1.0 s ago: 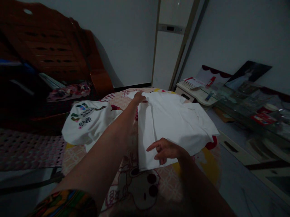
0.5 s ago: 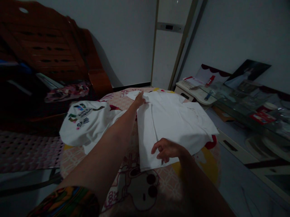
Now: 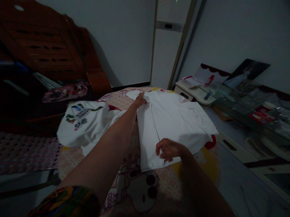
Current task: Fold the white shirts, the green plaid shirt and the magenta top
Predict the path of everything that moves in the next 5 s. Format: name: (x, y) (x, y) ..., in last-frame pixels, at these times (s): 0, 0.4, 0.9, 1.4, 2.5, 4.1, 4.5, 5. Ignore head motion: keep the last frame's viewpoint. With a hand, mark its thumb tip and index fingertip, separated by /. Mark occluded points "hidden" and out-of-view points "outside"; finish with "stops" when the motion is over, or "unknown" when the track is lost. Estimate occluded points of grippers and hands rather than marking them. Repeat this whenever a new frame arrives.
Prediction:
plain white T-shirt: (167, 123) (167, 123) (167, 123) (165, 124) (160, 121) (160, 123) stops
left hand: (145, 102)/(146, 93) (145, 109)/(147, 104) (151, 119)/(152, 112) (161, 131)/(162, 122) (166, 131)/(170, 127) (174, 144)/(173, 144) (174, 145)/(173, 146) (173, 146)/(173, 147)
right hand: (160, 159)/(158, 157) (156, 158)/(155, 154) (158, 159)/(158, 157) (186, 124)/(183, 122) (172, 141)/(174, 142) (176, 98)/(175, 97) (161, 101)/(160, 103) unknown

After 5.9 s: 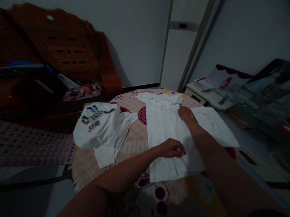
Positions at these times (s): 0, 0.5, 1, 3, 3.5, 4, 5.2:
plain white T-shirt: (169, 129) (169, 129) (167, 129) (169, 130) (169, 131) (168, 131) (166, 134)
left hand: (184, 156)/(186, 156) (184, 156)/(185, 155) (186, 154)/(186, 154) (168, 112)/(169, 109) (166, 131)/(166, 132) (163, 177)/(172, 169) (149, 175)/(162, 184)

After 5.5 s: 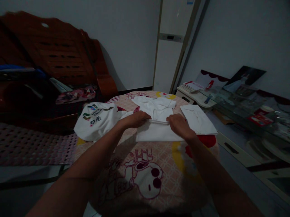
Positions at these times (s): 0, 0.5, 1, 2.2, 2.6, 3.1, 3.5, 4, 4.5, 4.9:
plain white T-shirt: (157, 119) (157, 117) (155, 127) (158, 138) stops
left hand: (144, 121)/(151, 123) (147, 137)/(151, 132) (138, 151)/(147, 157) (143, 116)/(145, 114) (143, 115)/(144, 114) (156, 118)/(159, 117) (159, 123)/(166, 124) (137, 109)/(137, 104) unknown
right hand: (171, 121)/(167, 123) (166, 137)/(163, 136) (171, 157)/(165, 158) (178, 115)/(175, 111) (170, 118)/(166, 118) (177, 126)/(175, 127) (162, 114)/(161, 116) (160, 118)/(160, 114) (163, 116)/(159, 115) (163, 118)/(160, 118)

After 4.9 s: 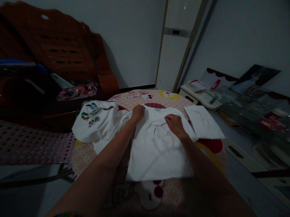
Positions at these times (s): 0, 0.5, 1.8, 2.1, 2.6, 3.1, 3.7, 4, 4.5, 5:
left hand: (144, 112)/(146, 110) (155, 127)/(156, 126) (158, 133)/(159, 133) (140, 118)/(141, 113) (141, 112)/(140, 108) (140, 110)/(141, 109) (160, 122)/(164, 118) (163, 125)/(166, 120) (175, 142)/(175, 142) (172, 132)/(171, 122)

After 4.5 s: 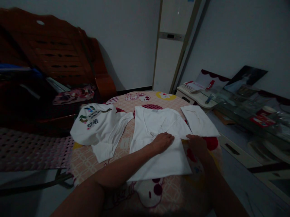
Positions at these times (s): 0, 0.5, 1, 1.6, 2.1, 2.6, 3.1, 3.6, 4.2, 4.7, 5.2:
left hand: (172, 142)/(173, 142) (169, 131)/(168, 122) (151, 119)/(147, 112) (151, 120)/(153, 116) (149, 122)/(151, 118) (149, 121)/(152, 118) (150, 121)/(152, 118) (149, 121)/(152, 118) (150, 122)/(152, 118) (147, 122)/(150, 118) (146, 122)/(149, 119)
right hand: (189, 140)/(186, 138) (183, 117)/(181, 117) (166, 115)/(162, 113) (172, 110)/(170, 110) (170, 105)/(168, 105) (167, 109)/(169, 110) (166, 108)/(164, 105) (168, 108)/(167, 106) unknown

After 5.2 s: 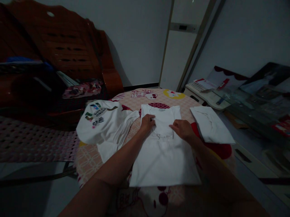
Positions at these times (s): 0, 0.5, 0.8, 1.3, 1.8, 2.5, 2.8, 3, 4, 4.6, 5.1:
plain white T-shirt: (163, 141) (163, 141) (162, 142) (163, 141) (163, 142) (165, 142) (165, 129) (163, 129) stops
left hand: (153, 122)/(155, 118) (152, 122)/(155, 117) (153, 121)/(155, 117) (154, 128)/(154, 131) (152, 148)/(153, 142) (155, 138)/(154, 138) (153, 109)/(154, 107) (151, 111)/(152, 108) (151, 108)/(152, 107) (147, 120)/(150, 115) (142, 114)/(142, 113)
right hand: (170, 125)/(172, 126) (169, 137)/(168, 140) (167, 137)/(168, 140) (172, 143)/(173, 140) (170, 149)/(173, 144) (179, 143)/(184, 142) (177, 112)/(176, 110) (173, 114)/(171, 111) (176, 109)/(172, 108) (179, 122)/(176, 120) (181, 117)/(180, 116)

